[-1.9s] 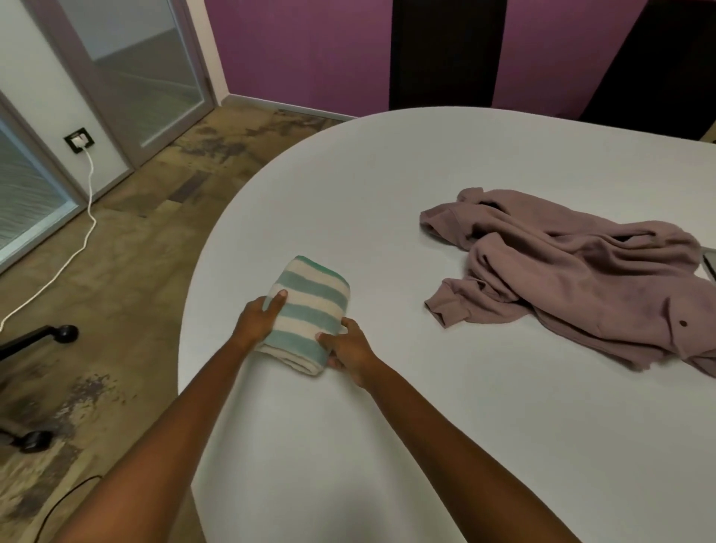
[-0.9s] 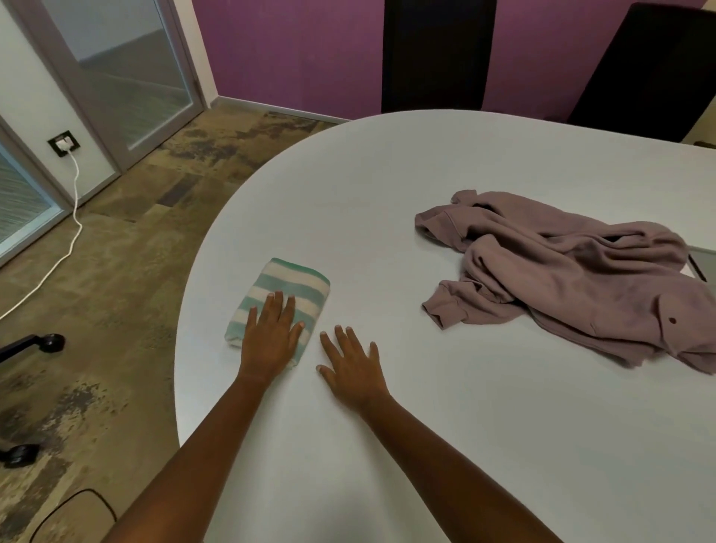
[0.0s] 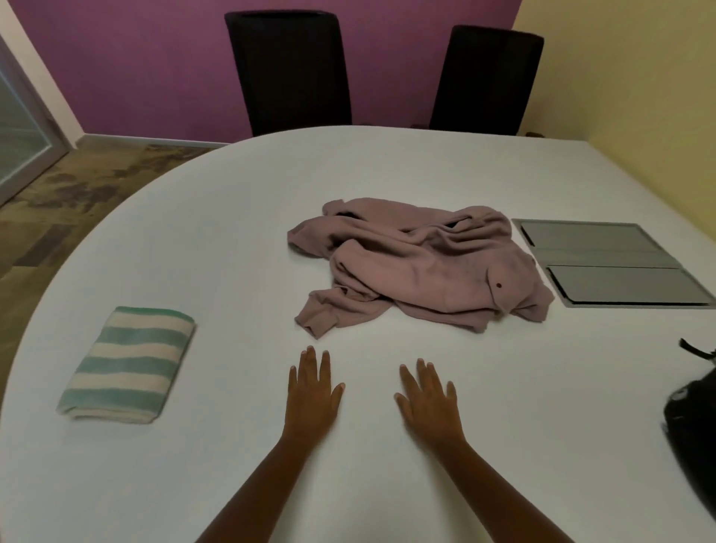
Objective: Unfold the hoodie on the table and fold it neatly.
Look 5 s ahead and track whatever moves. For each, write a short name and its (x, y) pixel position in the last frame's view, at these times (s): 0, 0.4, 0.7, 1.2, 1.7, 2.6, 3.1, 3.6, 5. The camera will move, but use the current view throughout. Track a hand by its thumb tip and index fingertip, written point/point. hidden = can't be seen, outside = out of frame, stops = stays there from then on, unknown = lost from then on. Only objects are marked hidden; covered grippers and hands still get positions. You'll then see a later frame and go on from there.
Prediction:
dusty pink hoodie sweatshirt: (420, 264) (420, 264) (423, 262) (436, 275) (443, 315) (427, 347) (427, 354) (419, 330) (399, 345)
left hand: (338, 370)/(323, 383) (382, 349)/(361, 339) (396, 372)/(380, 344) (425, 349)/(400, 326) (386, 402)/(389, 354) (510, 437)/(474, 430) (375, 362)/(353, 345) (437, 398)/(366, 375) (306, 374)/(290, 352)
right hand: (404, 384)/(405, 397) (491, 363)/(482, 309) (497, 320)/(491, 294) (500, 337)/(487, 339) (504, 425)/(505, 400) (531, 371)/(517, 354) (488, 427)/(491, 383) (485, 365)/(495, 330) (456, 365)/(439, 356)

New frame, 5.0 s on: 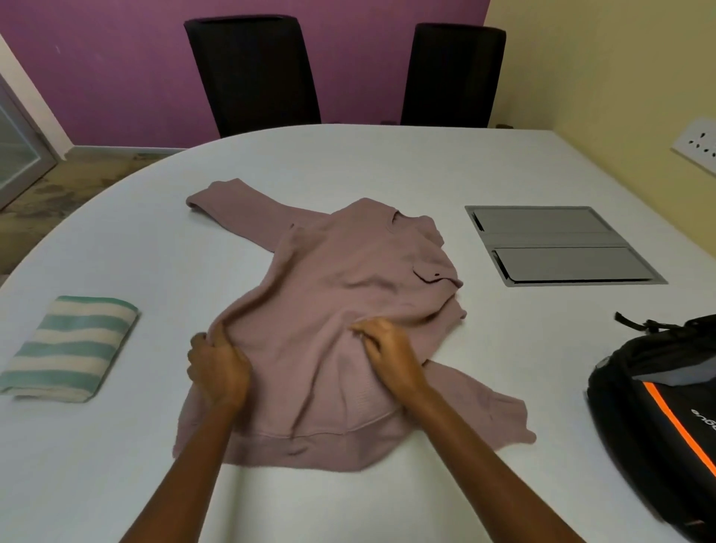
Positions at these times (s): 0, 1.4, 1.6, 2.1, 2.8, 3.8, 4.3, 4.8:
dusty pink hoodie sweatshirt: (330, 325) (315, 305) (311, 311) (346, 340) (383, 353) (371, 304) (381, 327) (372, 345)
left hand: (227, 351)/(215, 331) (289, 320)/(283, 331) (280, 341)/(275, 351) (395, 410)/(394, 401) (347, 382)/(325, 348) (332, 329)/(306, 314) (342, 362)/(309, 338) (381, 404)/(364, 408)
right hand: (361, 336)/(351, 329) (561, 245)/(566, 248) (619, 244)/(623, 244) (444, 327)/(450, 311) (413, 398)/(436, 354) (409, 328)/(420, 299) (423, 379)/(430, 371) (414, 405)/(424, 405)

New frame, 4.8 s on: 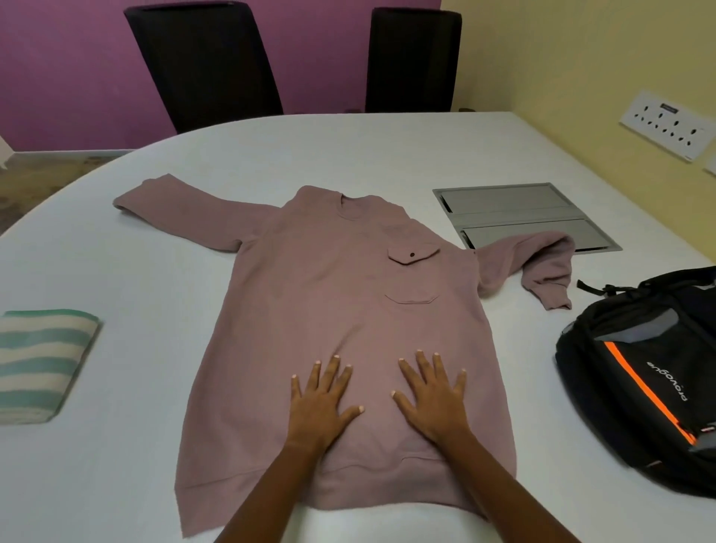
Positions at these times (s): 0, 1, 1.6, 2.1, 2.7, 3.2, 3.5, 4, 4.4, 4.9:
dusty pink hoodie sweatshirt: (349, 333) (336, 325) (340, 312) (331, 322) (327, 324) (325, 323) (327, 327) (325, 331) stops
left hand: (361, 389)/(346, 395) (427, 319)/(399, 292) (456, 306)/(447, 271) (427, 283)/(435, 287) (433, 281)/(440, 285) (390, 276)/(400, 289) (288, 308)/(336, 319) (330, 333)/(357, 348) (345, 378)/(339, 382) (380, 401)/(379, 417)
right hand: (394, 387)/(405, 386) (486, 302)/(478, 306) (491, 249)/(488, 249) (469, 272)/(461, 272) (480, 230)/(477, 242) (449, 308)/(428, 294) (446, 368)/(433, 381) (414, 398)/(399, 356) (411, 425)/(402, 415) (441, 399)/(425, 393)

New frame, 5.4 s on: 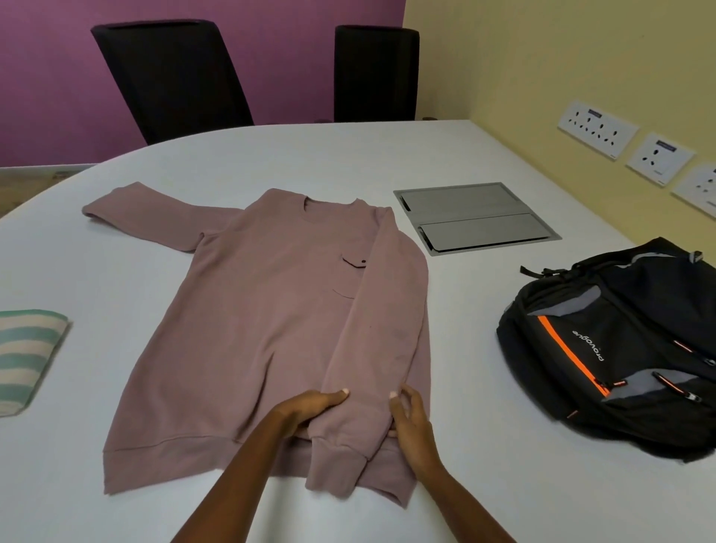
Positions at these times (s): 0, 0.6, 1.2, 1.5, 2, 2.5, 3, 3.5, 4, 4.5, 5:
dusty pink hoodie sweatshirt: (291, 327) (290, 325) (283, 329) (295, 323) (295, 323) (295, 323) (295, 323) (292, 307) (295, 294) (317, 299) (317, 299)
left hand: (350, 388)/(344, 410) (361, 409)/(343, 410) (374, 375)/(357, 347) (381, 378)/(361, 344) (402, 342)/(388, 317) (367, 286)/(356, 267) (356, 236)/(347, 224) (370, 204)/(371, 199) (365, 215)/(362, 203) (355, 248)/(347, 240) (302, 296)/(283, 298)
right hand: (387, 397)/(397, 383) (397, 425)/(409, 384) (374, 388)/(398, 363) (390, 382)/(404, 350) (413, 331)/(423, 309) (382, 278)/(389, 260) (361, 223)/(375, 208) (363, 224)/(359, 213) (360, 227)/(358, 226) (366, 267)/(365, 269) (373, 301)/(375, 301)

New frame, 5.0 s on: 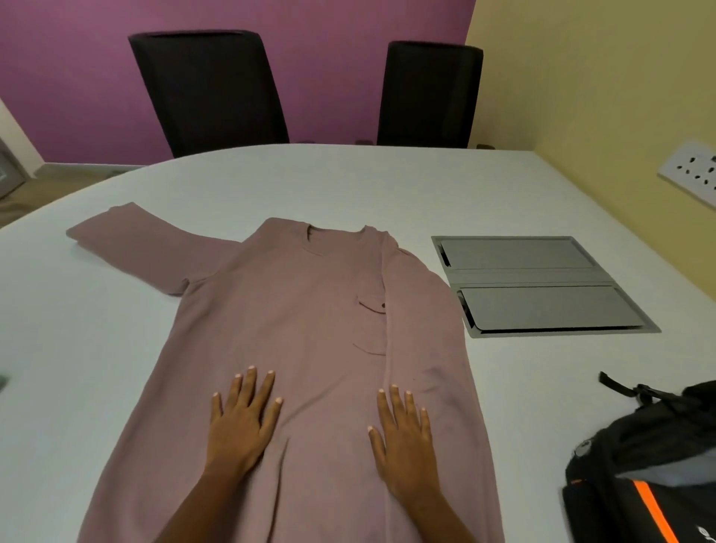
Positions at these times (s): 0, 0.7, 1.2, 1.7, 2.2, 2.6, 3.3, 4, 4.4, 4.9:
dusty pink hoodie sweatshirt: (313, 375) (313, 375) (313, 375) (313, 375) (313, 375) (313, 366) (328, 369) (330, 371) (325, 371) (325, 386)
left hand: (279, 397)/(267, 376) (252, 469)/(247, 428) (166, 470)/(169, 446) (158, 454)/(168, 447) (161, 333)/(159, 325) (169, 280)/(180, 280) (239, 330)/(229, 336) (219, 306)/(230, 310) (224, 286)/(227, 285) (289, 472)/(278, 469)
right hand: (381, 411)/(386, 401) (306, 456)/(318, 442) (318, 483)/(336, 463) (263, 486)/(318, 445) (163, 369)/(211, 331) (201, 349)/(214, 356) (281, 319)/(274, 316) (273, 281)/(279, 279) (277, 334)/(262, 315) (396, 342)/(365, 353)

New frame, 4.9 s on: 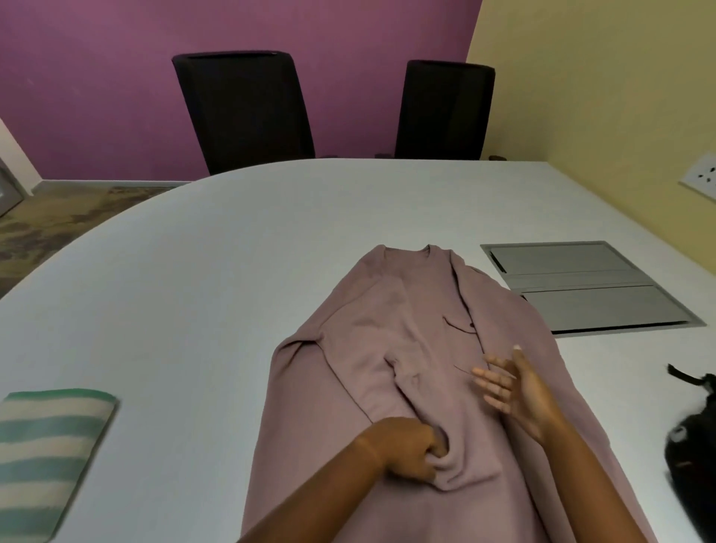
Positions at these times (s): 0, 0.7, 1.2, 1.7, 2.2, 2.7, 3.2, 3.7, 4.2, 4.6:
dusty pink hoodie sweatshirt: (414, 392) (423, 415) (426, 424) (427, 426) (418, 398) (426, 366) (403, 350) (399, 353) (400, 354) (405, 366)
left hand: (442, 473)/(428, 471) (386, 459)/(376, 428) (418, 526)/(413, 497) (345, 436)/(351, 437) (322, 343)/(322, 339) (327, 318)/(323, 312) (284, 312)/(281, 307) (292, 308)/(281, 308) (282, 313)/(268, 300) (305, 361)/(288, 345)
right hand: (511, 345)/(479, 357) (485, 485)/(477, 475) outside (467, 451)/(447, 438) (385, 328)/(376, 318) (383, 291)/(396, 296) (336, 249)/(329, 247) (336, 267)/(338, 266) (354, 291)/(344, 257) (363, 323)/(369, 304)

